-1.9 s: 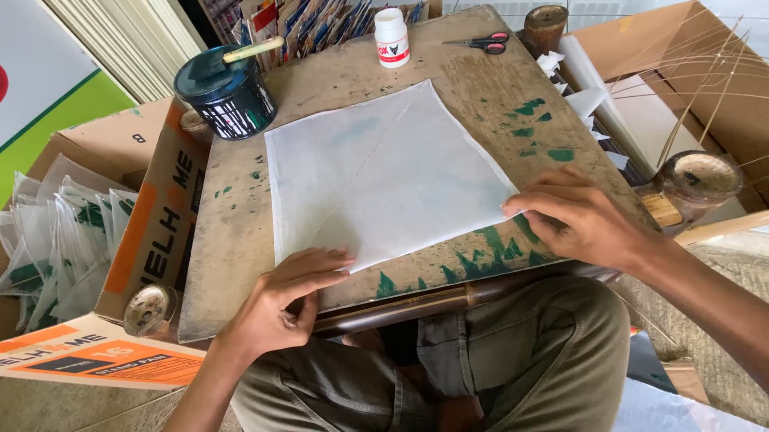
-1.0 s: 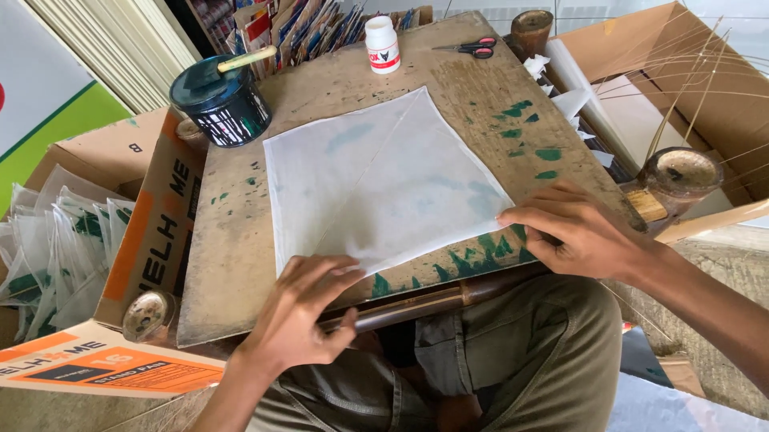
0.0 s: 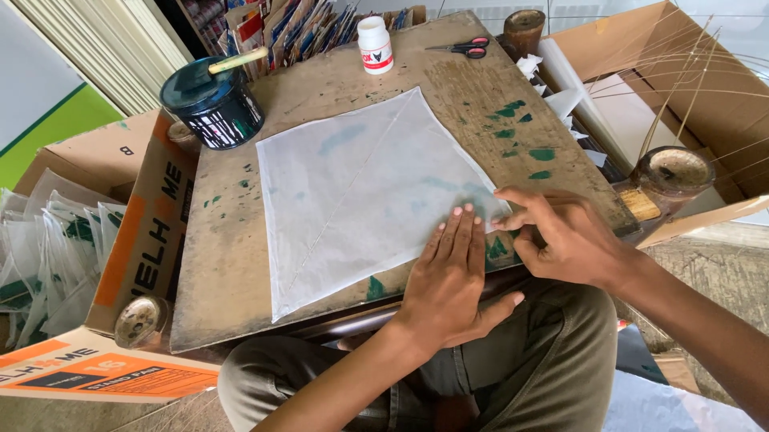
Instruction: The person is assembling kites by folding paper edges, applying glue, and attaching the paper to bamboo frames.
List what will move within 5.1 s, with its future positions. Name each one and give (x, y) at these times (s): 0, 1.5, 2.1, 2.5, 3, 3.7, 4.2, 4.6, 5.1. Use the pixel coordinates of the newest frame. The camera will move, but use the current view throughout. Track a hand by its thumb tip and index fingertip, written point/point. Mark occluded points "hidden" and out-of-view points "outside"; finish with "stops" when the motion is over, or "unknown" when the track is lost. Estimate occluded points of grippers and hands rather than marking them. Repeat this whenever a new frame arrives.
white translucent diamond kite: (369, 193) (342, 206) (344, 202) (343, 207) (383, 216) (384, 211) (373, 207) (386, 205) (371, 212)
left hand: (517, 293)/(475, 225) (299, 359)/(283, 307) (277, 361)/(273, 309) (286, 223)/(291, 226) (377, 124)/(375, 113) (398, 105)/(399, 105) (393, 96)/(392, 87) (371, 95)/(368, 90) (345, 91)/(343, 89)
right hand: (530, 230)/(507, 188) (318, 332)/(265, 308) (315, 328)/(272, 297) (378, 172)/(361, 120) (415, 108)/(397, 74) (419, 97)/(396, 76) (404, 82)/(402, 51) (383, 80)/(381, 56) (353, 92)/(352, 60)

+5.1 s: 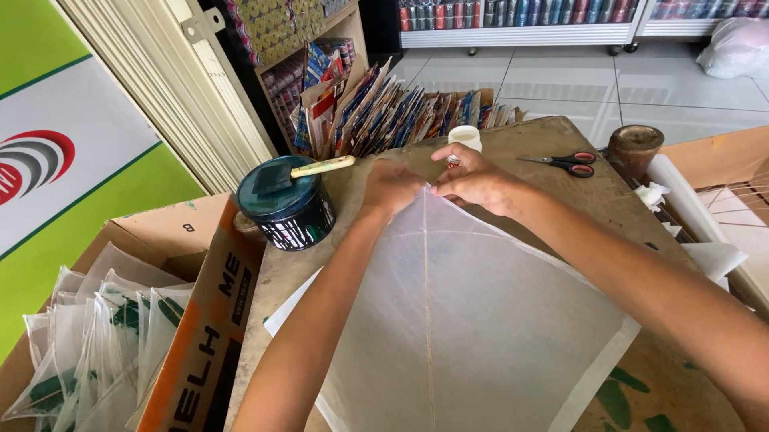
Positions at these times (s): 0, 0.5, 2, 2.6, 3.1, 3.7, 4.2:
white translucent diamond kite: (439, 330) (437, 325) (446, 335) (442, 337) (446, 340) (428, 337) (439, 346)
left hand: (421, 184)/(418, 181) (426, 183)/(414, 185) (418, 213)/(407, 196) (424, 237)/(419, 210) (434, 276)/(423, 241) (390, 306)/(370, 264) (360, 336)/(308, 301)
right hand: (434, 192)/(434, 156) (433, 189)/(435, 151) (427, 203)/(428, 175) (428, 208)/(424, 180) (434, 243)/(431, 214) (439, 275)/(443, 227) (503, 296)/(534, 245)

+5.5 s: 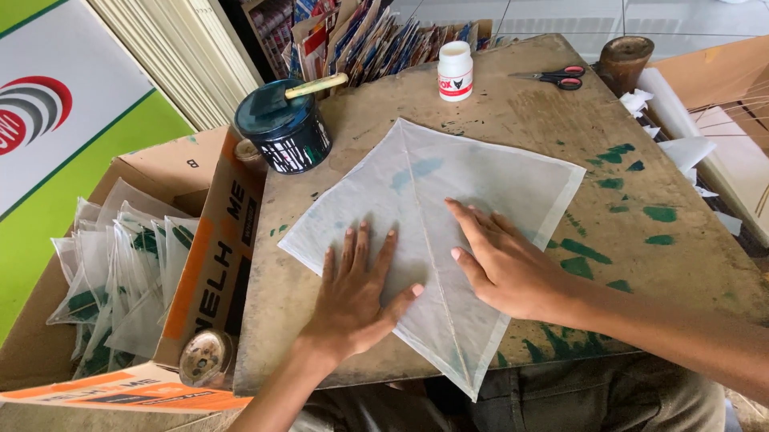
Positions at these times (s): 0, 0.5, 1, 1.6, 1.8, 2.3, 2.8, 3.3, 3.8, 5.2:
white translucent diamond kite: (433, 238) (433, 242) (432, 240) (436, 251) (437, 247) (438, 247) (439, 246) (436, 247) (431, 252) (433, 254)
left hand: (420, 285)/(392, 233) (464, 330)/(410, 238) (470, 376)/(415, 254) (400, 220)/(391, 187) (404, 225)/(387, 183) (380, 216)/(336, 188) (367, 203)/(343, 180) (375, 200)/(343, 178) (363, 197)/(358, 195) (369, 120)/(364, 115)
right hand: (459, 250)/(448, 201) (421, 245)/(420, 197) (419, 245)/(418, 197) (409, 224)/(395, 179) (409, 226)/(394, 180) (407, 228)/(398, 183) (413, 227)/(400, 183) (410, 226)/(403, 181) (419, 211)/(422, 164) (492, 135)/(472, 102)

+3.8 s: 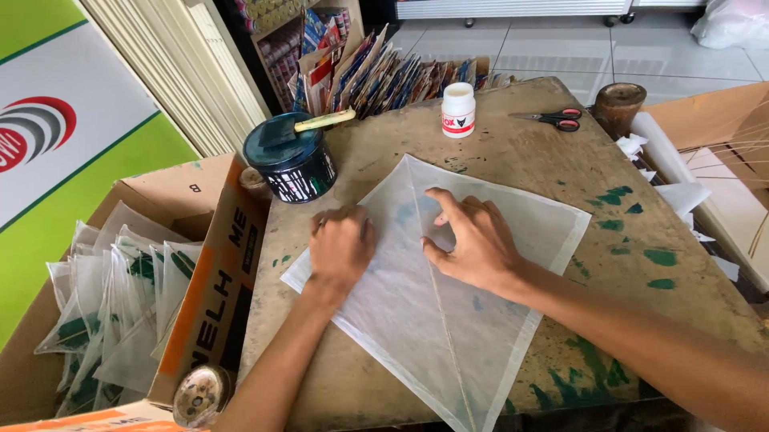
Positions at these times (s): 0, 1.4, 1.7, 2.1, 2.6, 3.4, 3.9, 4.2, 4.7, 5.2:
white translucent diamond kite: (439, 282) (439, 283) (489, 275) (467, 247) (439, 260) (439, 262) (444, 272) (444, 278) (445, 265) (446, 264)
foam brush with pale yellow handle: (304, 126) (304, 126) (304, 126) (304, 126) (304, 126) (293, 122) (299, 119) (338, 162) (345, 207) (324, 220)
left hand: (369, 224)/(364, 222) (376, 148)/(370, 143) (367, 172)/(363, 169) (321, 230)/(324, 209) (308, 241)/(309, 224) (301, 265)/(311, 244) (296, 242)/(291, 221) (295, 265)/(296, 245) (292, 269)/(280, 247) (276, 273)/(274, 255)
right hand: (426, 240)/(429, 194) (498, 166)/(478, 134) (465, 158)/(443, 140) (390, 164)/(368, 153) (330, 122)/(352, 132) (307, 95)/(310, 104) (317, 87)/(323, 98) (356, 121)/(352, 137) (367, 172)/(354, 183) (333, 205)/(331, 197)

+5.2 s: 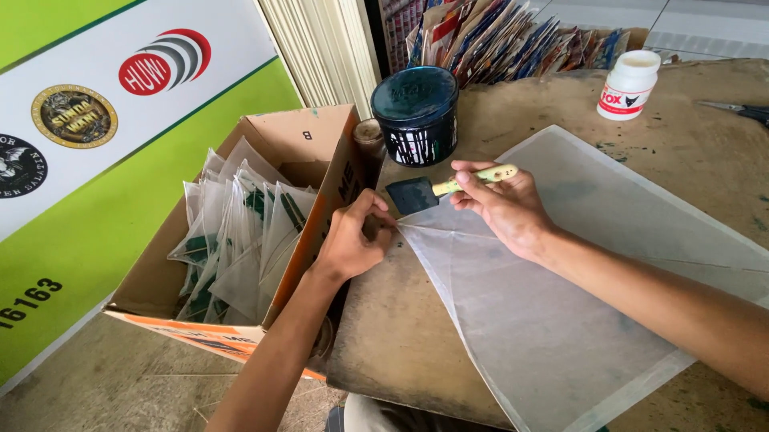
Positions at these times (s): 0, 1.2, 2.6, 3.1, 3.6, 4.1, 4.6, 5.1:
white translucent diamond kite: (583, 264) (582, 266) (566, 268) (550, 264) (544, 260) (542, 269) (560, 276) (556, 273)
foam brush with pale yellow handle: (449, 187) (443, 194) (504, 203) (587, 209) (690, 223) outside outside outside
left hand: (383, 232)/(385, 213) (378, 228)/(380, 222) (430, 267)/(386, 221) (457, 261)/(403, 198) (451, 268)/(510, 205) (558, 311)/(514, 205) (556, 312)/(610, 228) (552, 308)/(609, 227)
right hand: (458, 172)/(455, 163) (451, 178)/(448, 169) (520, 188)/(516, 176) (609, 194)/(603, 177) (729, 211)/(714, 184) outside outside outside

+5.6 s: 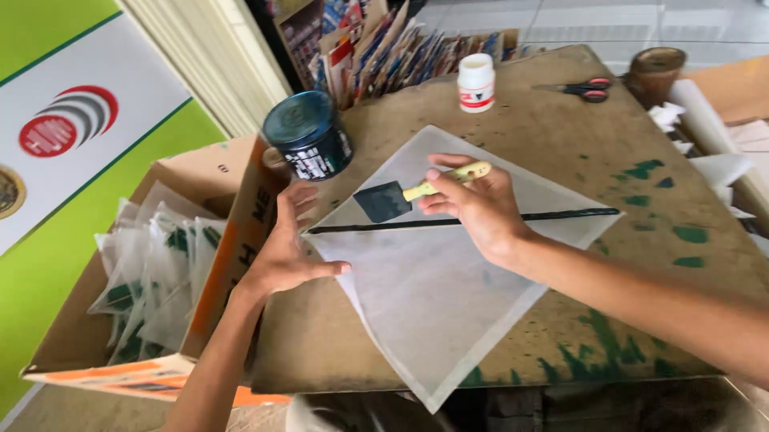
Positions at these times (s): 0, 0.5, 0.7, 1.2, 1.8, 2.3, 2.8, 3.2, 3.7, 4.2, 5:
white translucent diamond kite: (447, 246) (450, 244) (450, 244) (453, 245) (448, 247) (439, 249) (429, 249) (422, 252) (422, 254) (431, 252) (445, 249)
foam brush with pale yellow handle: (419, 191) (345, 223) (346, 223) (349, 224) (360, 226) (418, 219) (514, 214) (596, 212) (655, 203) (570, 163) (338, 220)
left hand: (348, 267)/(310, 184) (282, 254)/(276, 206) (283, 250)/(278, 208) (291, 246)/(283, 207) (359, 279)/(297, 202) (359, 284)/(341, 195) (351, 289)/(394, 210) (388, 298)/(394, 211) (391, 300)/(393, 213) (375, 258)/(372, 192) (269, 251)/(266, 213)
right hand: (431, 174)/(432, 158) (350, 211)/(353, 195) (352, 212)/(353, 194) (354, 212)/(358, 194) (364, 216)/(370, 194) (422, 209)/(428, 185) (524, 202)/(528, 175) (613, 202)/(613, 170) (678, 186)/(678, 155) (592, 147)/(594, 123) (342, 211)/(345, 191)

